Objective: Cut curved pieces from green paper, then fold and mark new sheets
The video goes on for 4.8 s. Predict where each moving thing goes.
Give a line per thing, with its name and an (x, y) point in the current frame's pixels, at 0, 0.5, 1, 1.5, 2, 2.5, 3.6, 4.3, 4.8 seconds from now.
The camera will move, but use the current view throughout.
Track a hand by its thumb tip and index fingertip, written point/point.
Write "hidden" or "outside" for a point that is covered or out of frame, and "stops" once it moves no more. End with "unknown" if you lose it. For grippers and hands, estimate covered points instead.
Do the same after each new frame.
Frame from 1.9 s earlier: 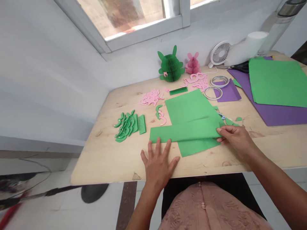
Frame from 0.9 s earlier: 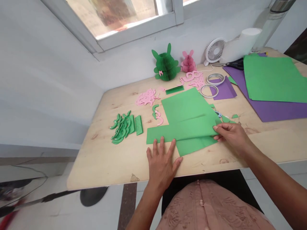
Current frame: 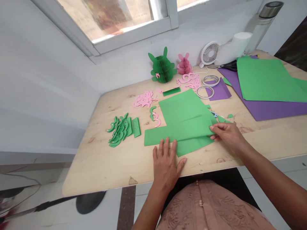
long folded green paper strip: (180, 130) (179, 131) (178, 131) (178, 130) (178, 130) (179, 130) (161, 150) stops
flat green paper sheet: (184, 115) (184, 115) (184, 115) (184, 115) (184, 115) (184, 115) (170, 132) stops
left hand: (182, 158)/(176, 142) (184, 158)/(180, 142) (186, 156)/(181, 142) (187, 155)/(182, 140) (187, 155)/(185, 141) (187, 156)/(185, 141) (168, 179)/(167, 161) stops
right hand: (206, 128)/(211, 132) (206, 128)/(211, 133) (207, 128)/(210, 132) (206, 128)/(211, 133) (206, 128)/(211, 133) (206, 127)/(212, 133) (192, 149)/(197, 156) (199, 149)/(198, 142) (166, 174)/(162, 164)

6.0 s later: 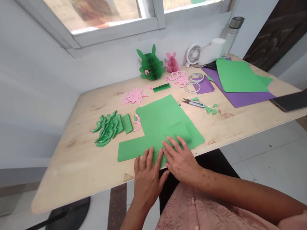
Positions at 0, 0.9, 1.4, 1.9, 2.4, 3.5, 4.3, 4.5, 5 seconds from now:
left hand: (164, 168)/(162, 152) (166, 168)/(163, 151) (167, 168)/(163, 151) (166, 169)/(163, 151) (166, 168)/(162, 151) (168, 168)/(163, 151) (170, 169)/(163, 150) (169, 168)/(163, 150) (165, 167)/(156, 150)
right hand: (164, 163)/(162, 151) (171, 161)/(168, 150) (176, 159)/(174, 148) (177, 159)/(174, 148) (192, 152)/(188, 145) (193, 136)/(188, 129) (185, 135)/(188, 135) (182, 137)/(193, 139) (183, 136)/(194, 140)

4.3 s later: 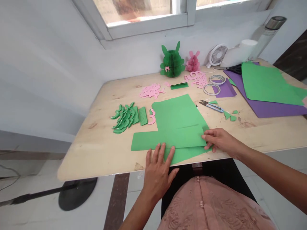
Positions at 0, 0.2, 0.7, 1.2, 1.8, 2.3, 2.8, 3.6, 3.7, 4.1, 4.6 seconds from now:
long folded green paper strip: (168, 139) (169, 138) (170, 138) (171, 138) (173, 140) (174, 139) (177, 146) stops
left hand: (179, 168)/(174, 148) (178, 167)/(174, 148) (175, 165)/(168, 146) (143, 167)/(133, 148) (172, 147)/(173, 130) (196, 131)/(193, 136) (203, 134)/(193, 135) (208, 133)/(196, 135) (208, 132)/(196, 135) (210, 135)/(197, 135) (213, 135)/(203, 136)
right hand: (200, 138)/(202, 138) (196, 139)/(207, 143) (198, 138)/(208, 144) (198, 139)/(209, 144) (198, 143)/(210, 149) (200, 141)/(212, 149) stops

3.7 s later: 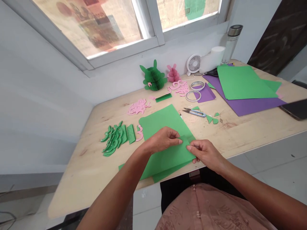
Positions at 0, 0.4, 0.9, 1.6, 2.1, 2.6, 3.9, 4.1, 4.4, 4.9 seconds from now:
long folded green paper strip: (160, 160) (160, 160) (159, 162) (157, 160) (157, 158) (156, 157) (157, 159) (156, 160) (150, 160) (142, 166)
left hand: (186, 143)/(177, 146) (188, 144)/(178, 146) (190, 144)/(184, 146) (186, 139)/(182, 140) (186, 137)/(181, 137) (186, 138)/(181, 139) (186, 141)/(182, 143) (186, 140)/(182, 142) (172, 155)/(174, 147) (179, 184)/(180, 173)
right hand: (185, 148)/(198, 154) (185, 149)/(198, 155) (186, 151)/(197, 155) (185, 151)/(189, 161) (186, 150)/(187, 159) (185, 149)/(187, 157) (186, 148)/(192, 158) (186, 148)/(193, 158) (183, 148)/(192, 158) (175, 156)/(184, 166)

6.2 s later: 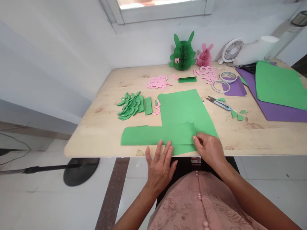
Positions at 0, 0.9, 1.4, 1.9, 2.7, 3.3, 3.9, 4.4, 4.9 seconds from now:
long folded green paper strip: (159, 135) (159, 136) (160, 136) (163, 136) (160, 137) (164, 136) (163, 138) (169, 122) (223, 132)
left hand: (176, 160)/(175, 148) (190, 162)/(188, 146) (189, 162)/(187, 146) (194, 162)/(190, 144) (116, 154)/(114, 141) (125, 133)/(120, 126) (131, 134)/(129, 128) (130, 122)/(126, 122) (187, 119)/(177, 117)
right hand: (194, 137)/(199, 147) (194, 137)/(196, 146) (199, 152)/(193, 145) (200, 154)/(194, 146) (200, 154)/(194, 146) (198, 149)/(195, 138) (198, 144)/(196, 130) (216, 140)/(219, 125) (248, 143)/(256, 129)

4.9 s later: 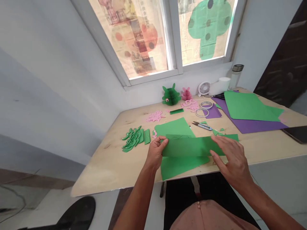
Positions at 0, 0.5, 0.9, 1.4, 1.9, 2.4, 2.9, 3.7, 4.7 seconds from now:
long folded green paper strip: (199, 146) (204, 142) (201, 140) (201, 144) (203, 147) (202, 147) (206, 146) (210, 149) (214, 149)
left hand: (170, 140)/(165, 140) (176, 132)/(173, 133) (175, 133)/(174, 130) (176, 138)/(174, 136) (163, 142)/(167, 141) (172, 146)/(169, 142) (175, 140)/(172, 135) (182, 141)/(178, 134) (186, 144)/(180, 139)
right hand: (214, 151)/(211, 138) (193, 135)/(192, 131) (190, 133)/(198, 133) (190, 136)/(197, 136) (188, 149)/(188, 155) (187, 151)/(183, 149) (194, 142)/(189, 134) (198, 132)/(193, 129) (198, 140)/(199, 142)

